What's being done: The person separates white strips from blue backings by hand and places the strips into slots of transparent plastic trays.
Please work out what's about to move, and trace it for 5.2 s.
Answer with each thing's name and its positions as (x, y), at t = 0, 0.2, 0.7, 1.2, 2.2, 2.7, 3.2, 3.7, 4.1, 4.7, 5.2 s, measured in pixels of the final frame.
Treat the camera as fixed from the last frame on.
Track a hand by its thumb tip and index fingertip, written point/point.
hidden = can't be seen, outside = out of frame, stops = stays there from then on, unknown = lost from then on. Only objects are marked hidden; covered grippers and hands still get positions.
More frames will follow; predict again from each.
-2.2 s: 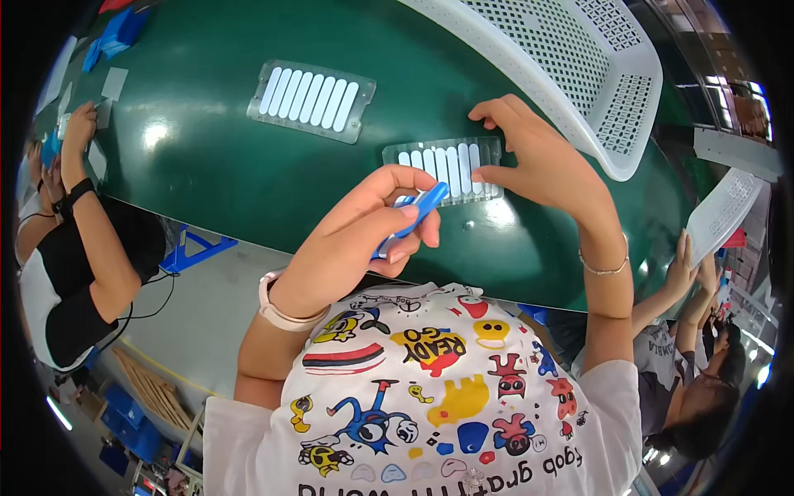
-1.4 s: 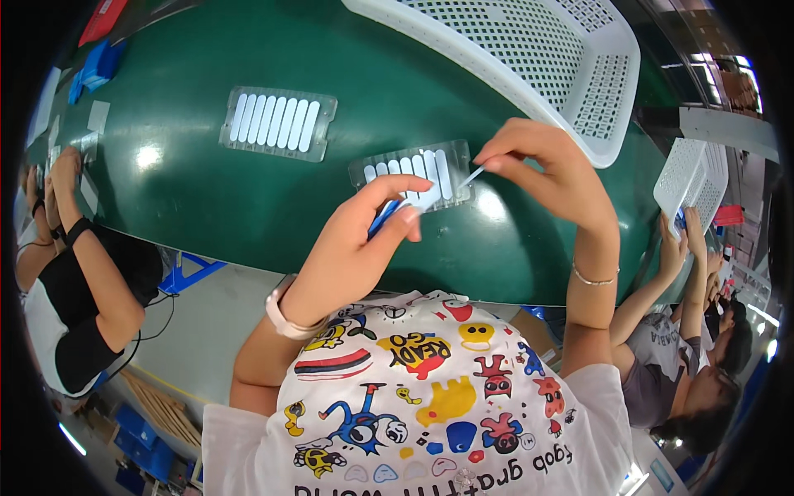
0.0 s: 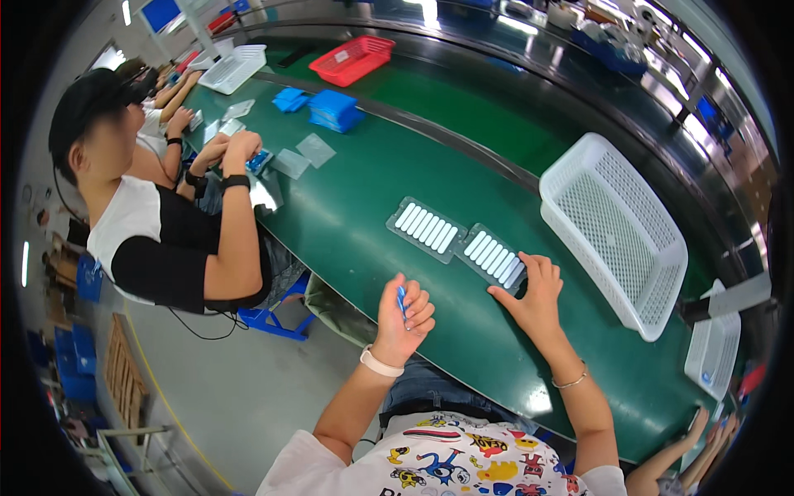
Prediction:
clear slotted plastic tray: (493, 258) (460, 236) stops
clear slotted plastic tray: hidden hidden hidden hidden (386, 268) (526, 354) stops
bunch of blue and white strips: (402, 304) (420, 297) (439, 306) (435, 300) (398, 372) (477, 384) (497, 396) (500, 391) (491, 374) stops
white strip with blue back: hidden hidden hidden hidden hidden (497, 376) (557, 369) (552, 362) stops
white strip with blue back: hidden hidden hidden hidden hidden hidden hidden (515, 385) (535, 397) (540, 364) (538, 360)
left hand: (403, 274)/(404, 302) (414, 267)/(423, 286) (438, 266)/(466, 285) (443, 270)/(459, 284) (400, 364)/(404, 335) (492, 384)/(494, 388) (509, 384)/(518, 396) (509, 396)/(517, 387) (504, 376)/(514, 369) (502, 370)/(510, 367) (504, 371)/(509, 374)
right hand: (494, 294)/(522, 256) (461, 269)/(485, 233) (449, 335)/(449, 293) (448, 330)/(449, 294) (389, 309)/(388, 274) (533, 385)/(534, 366) (565, 367)/(569, 363) (532, 392)/(542, 370) (534, 415)/(537, 412) (546, 360)/(550, 352) (549, 368)/(562, 349)

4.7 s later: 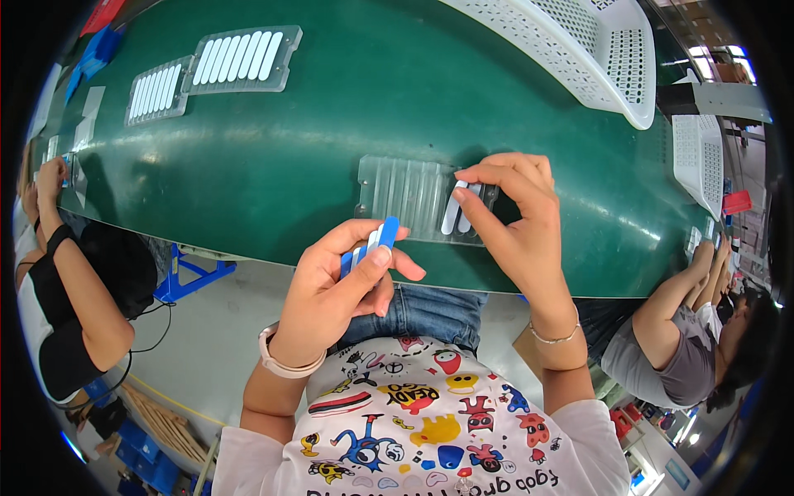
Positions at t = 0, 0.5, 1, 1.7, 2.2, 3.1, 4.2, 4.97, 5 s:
bunch of blue and white strips: (366, 252) (379, 253) (390, 270) (393, 258) (397, 262) (419, 294) (362, 271) (331, 260) (330, 260)
white strip with blue back: hidden (391, 242) (428, 253) (429, 263) (480, 196) (446, 204) stops
white strip with blue back: hidden hidden hidden hidden hidden (448, 276) (416, 252) (431, 211) (432, 212)
left hand: (383, 245)/(401, 229) (387, 243)/(405, 241) (415, 263)/(421, 263) (407, 247)/(432, 250) (405, 248)/(437, 242) (422, 283)/(429, 268) (397, 257)/(409, 263) (342, 229)/(356, 181) (336, 226)/(353, 182)
right hand: (465, 195)/(467, 179) (477, 206)/(488, 168) (452, 239)/(439, 214) (456, 255)/(457, 236) (488, 194)/(478, 162) (461, 272)/(460, 267) (427, 253)/(410, 237) (461, 223)/(459, 216) (463, 223)/(461, 216)

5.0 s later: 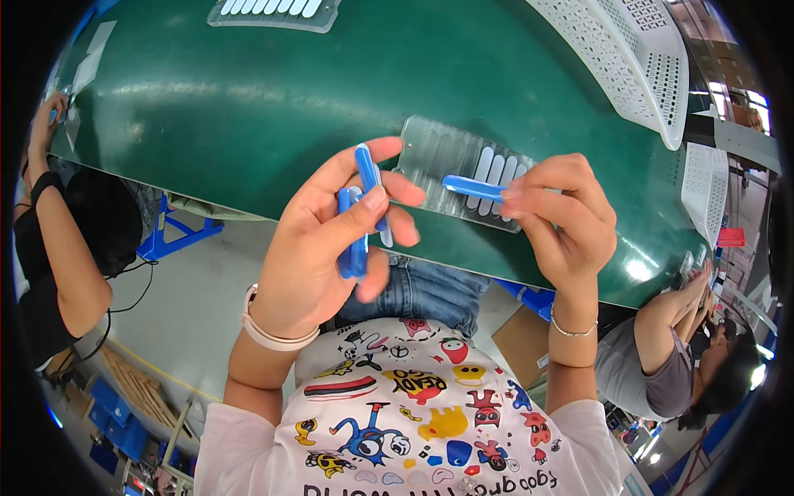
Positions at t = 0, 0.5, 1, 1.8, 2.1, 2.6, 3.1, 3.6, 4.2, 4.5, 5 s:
bunch of blue and white strips: (359, 226) (360, 210) (365, 209) (377, 220) (363, 228) (345, 229) (349, 227) (366, 219) (383, 230) (356, 255) (353, 235)
white strip with blue back: (475, 188) (466, 170) stops
white strip with blue back: hidden (388, 174) (403, 174) (429, 193) (463, 146) (443, 168) (433, 167) stops
white strip with blue back: hidden hidden hidden hidden (391, 169) (375, 181) (415, 213) (511, 165) (471, 172) (449, 176) (449, 176)
white strip with blue back: hidden hidden hidden hidden hidden hidden hidden (379, 195) (403, 223) (429, 221) (423, 224)
left hand: (377, 186)/(394, 143) (389, 191)/(403, 201) (401, 190)/(408, 208) (420, 211)/(422, 224) (374, 178)/(416, 168) (352, 174)/(396, 170) (412, 223)/(404, 199) (393, 207)/(414, 164) (389, 227)/(369, 138) (365, 202)/(421, 194) (402, 210)/(432, 205)
right hand: (506, 205)/(510, 198) (526, 282)/(566, 219) (553, 159)/(531, 143) (452, 214)/(446, 177) (480, 180)/(478, 171) (443, 229)/(452, 201) (450, 227)/(451, 202) (502, 182)/(521, 187) (426, 234)/(433, 196) (447, 259)/(441, 256) (462, 258)/(450, 260)

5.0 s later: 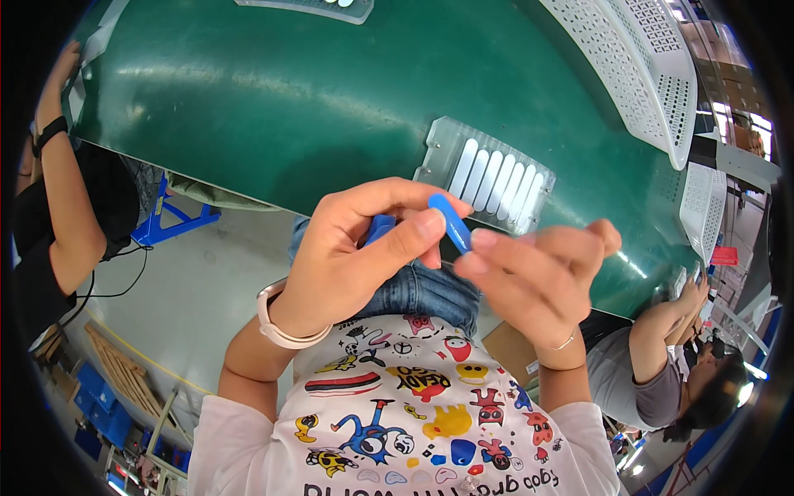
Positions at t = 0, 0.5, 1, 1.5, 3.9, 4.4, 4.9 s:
clear slotted plastic tray: (484, 175) (484, 175) (489, 180) (494, 181) outside stops
bunch of blue and white strips: (380, 229) (358, 211) (339, 194) (321, 179) (241, 150) (235, 158) (229, 166)
white strip with blue back: (450, 223) (449, 165) (448, 161) (453, 164) hidden hidden hidden
left hand: (434, 208)/(458, 205) (422, 208)/(431, 166) (423, 213)/(447, 177) (366, 140)/(367, 143) (251, 121)/(241, 136) (236, 128)/(224, 145) (226, 131)/(229, 142)
right hand: (482, 258)/(474, 259) (466, 159)/(473, 120) (487, 167)/(501, 141) (514, 214)/(532, 156) unknown

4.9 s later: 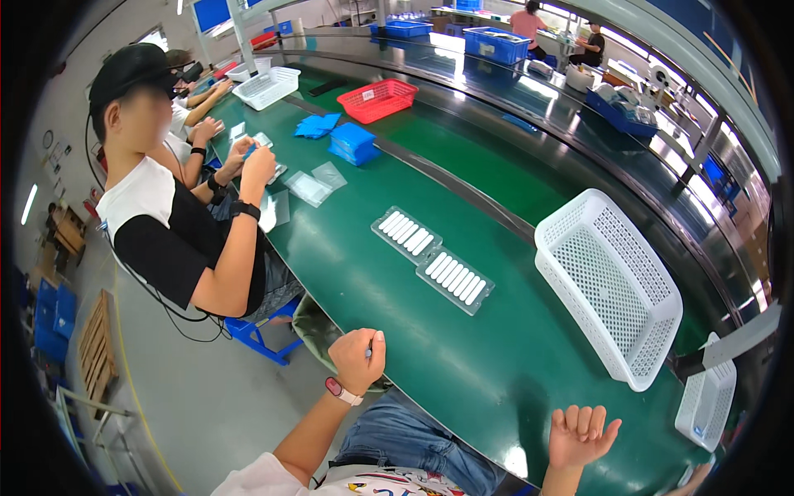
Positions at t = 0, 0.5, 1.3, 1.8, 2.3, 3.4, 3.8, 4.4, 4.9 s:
bunch of blue and white strips: (370, 351) (412, 357) (514, 361) (536, 388) (539, 396) (417, 342) (443, 335) (482, 322) (514, 310)
left hand: (378, 333)/(376, 339) (365, 334)/(370, 332) (524, 357)/(533, 320) (540, 386)/(553, 350) (546, 403)/(552, 348) (418, 308)/(427, 287) (485, 376)/(492, 310) (487, 292)/(498, 293) (479, 220)/(476, 213)
right hand: (620, 415)/(590, 437) (617, 426)/(582, 448) (510, 431)/(510, 427) (536, 403)/(549, 385) (541, 407)/(555, 395) (527, 411)/(529, 399) (478, 384)/(487, 360) (465, 349)/(472, 331) (489, 307)/(499, 304)

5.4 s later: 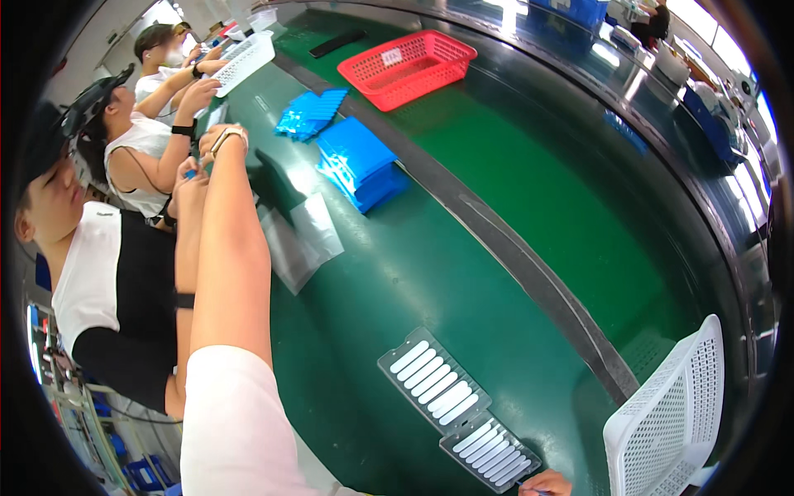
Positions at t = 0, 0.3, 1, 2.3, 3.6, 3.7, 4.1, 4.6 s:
clear slotted plastic tray: hidden hidden (509, 435) outside stops
bunch of blue and white strips: (543, 491) (537, 494) outside outside outside outside hidden hidden
left hand: (242, 133)/(214, 136) (241, 139)/(210, 147) (466, 470)/(474, 472) outside outside outside unknown
right hand: (520, 487)/(534, 485) (519, 488)/(533, 486) outside outside outside outside outside outside

